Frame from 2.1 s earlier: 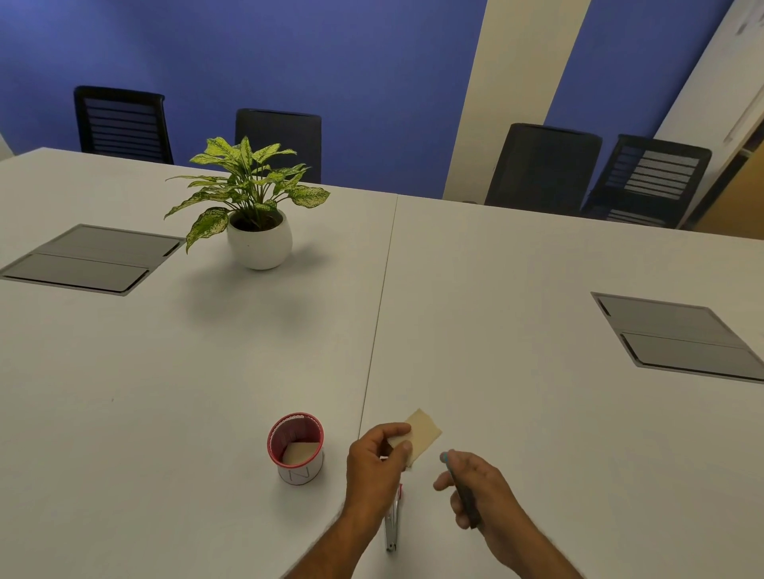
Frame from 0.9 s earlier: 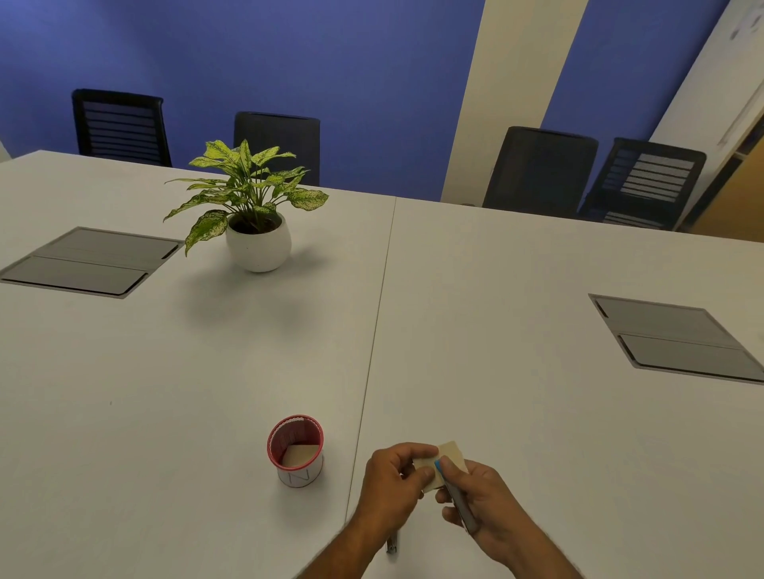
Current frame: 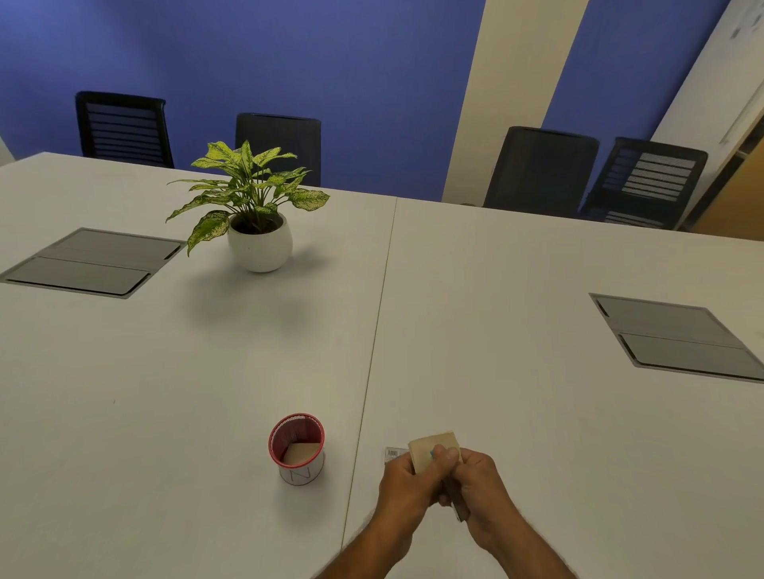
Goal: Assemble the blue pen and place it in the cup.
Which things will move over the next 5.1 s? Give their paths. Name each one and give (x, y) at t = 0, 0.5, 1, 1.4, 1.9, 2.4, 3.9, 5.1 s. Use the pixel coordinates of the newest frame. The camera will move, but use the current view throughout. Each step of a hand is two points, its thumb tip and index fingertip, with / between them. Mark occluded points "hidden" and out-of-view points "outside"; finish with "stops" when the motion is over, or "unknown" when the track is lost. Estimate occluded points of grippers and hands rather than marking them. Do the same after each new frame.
folded beige paper note: (434, 451) (433, 450) (439, 448) (427, 441) (434, 433) (439, 423) (440, 437) (424, 443)
metal stapler with blue tips: (455, 493) (453, 492) (453, 484) (463, 480) (470, 461) (459, 467) (484, 454) (458, 490)
left hand: (455, 452)/(457, 466) (449, 450)/(450, 477) (425, 438)/(431, 444) (410, 434)/(414, 435) (427, 437)/(405, 425) (415, 423)/(417, 413) (428, 438)/(422, 421) (419, 441)/(420, 422)
right hand: (436, 450)/(424, 470) (433, 452)/(431, 476) (434, 447)/(424, 462) (438, 444)/(430, 456) (438, 444)/(443, 452) (451, 463)/(454, 438) (453, 437)/(457, 436) (438, 451)/(424, 459)

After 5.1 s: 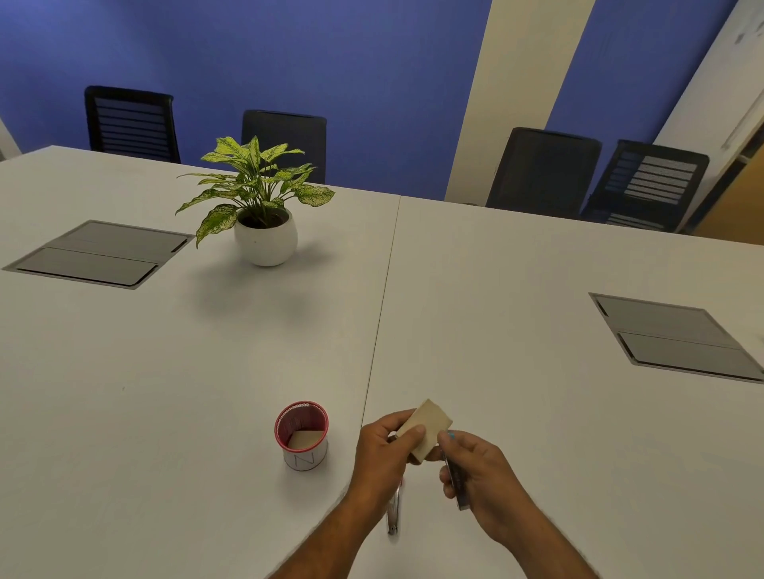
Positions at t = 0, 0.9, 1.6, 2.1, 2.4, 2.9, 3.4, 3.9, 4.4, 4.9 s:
folded beige paper note: (425, 429) (428, 447) (426, 449) (427, 438) (430, 439) (426, 434) (426, 433) (433, 422) (438, 416) (443, 420)
metal stapler with blue tips: (457, 473) (458, 475) (460, 476) (461, 475) (463, 475) (459, 466) (475, 449) (458, 465) (486, 449) (471, 448)
left hand: (420, 426)/(421, 408) (428, 444)/(442, 432) (427, 446)/(438, 433) (463, 438)/(454, 449) (459, 432)/(456, 446) (420, 424)/(424, 425) (419, 421)/(422, 421) (421, 409)/(428, 419) (418, 409)/(426, 407) (424, 407)/(436, 411)
right hand: (439, 435)/(425, 444) (440, 440)/(424, 451) (440, 438)/(425, 449) (441, 437)/(429, 449) (443, 440)/(432, 449) (446, 424)/(434, 440) (441, 431)/(443, 433) (443, 457)/(445, 434) (450, 434)/(466, 417) (434, 436)/(453, 405)

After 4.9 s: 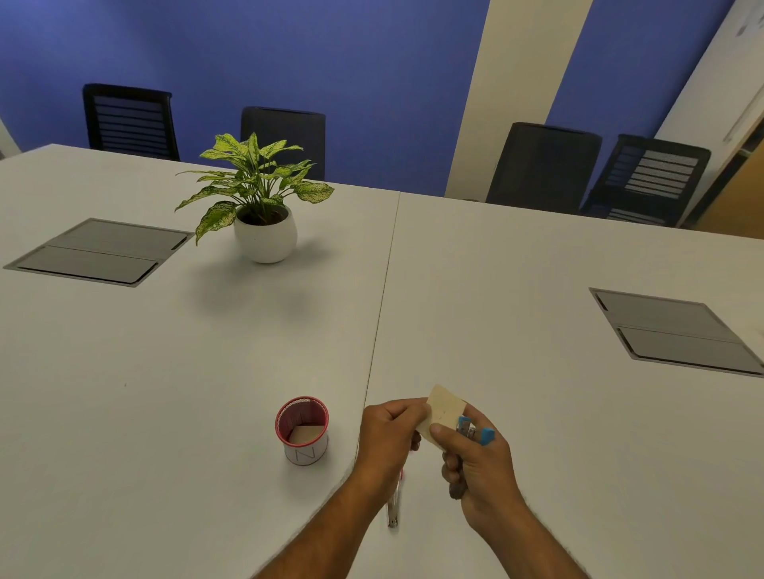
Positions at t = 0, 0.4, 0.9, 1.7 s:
folded beige paper note: (442, 414) (441, 415) (397, 424) (299, 418)
metal stapler with blue tips: (470, 442) (471, 441) (454, 475) (442, 481)
left hand: (423, 401)/(436, 405) (423, 407)/(436, 405) (384, 419)/(390, 420) (291, 399)/(291, 393)
right hand: (433, 429)/(452, 399) (441, 420)/(448, 403) (441, 469)/(445, 453) (437, 489)/(445, 487)

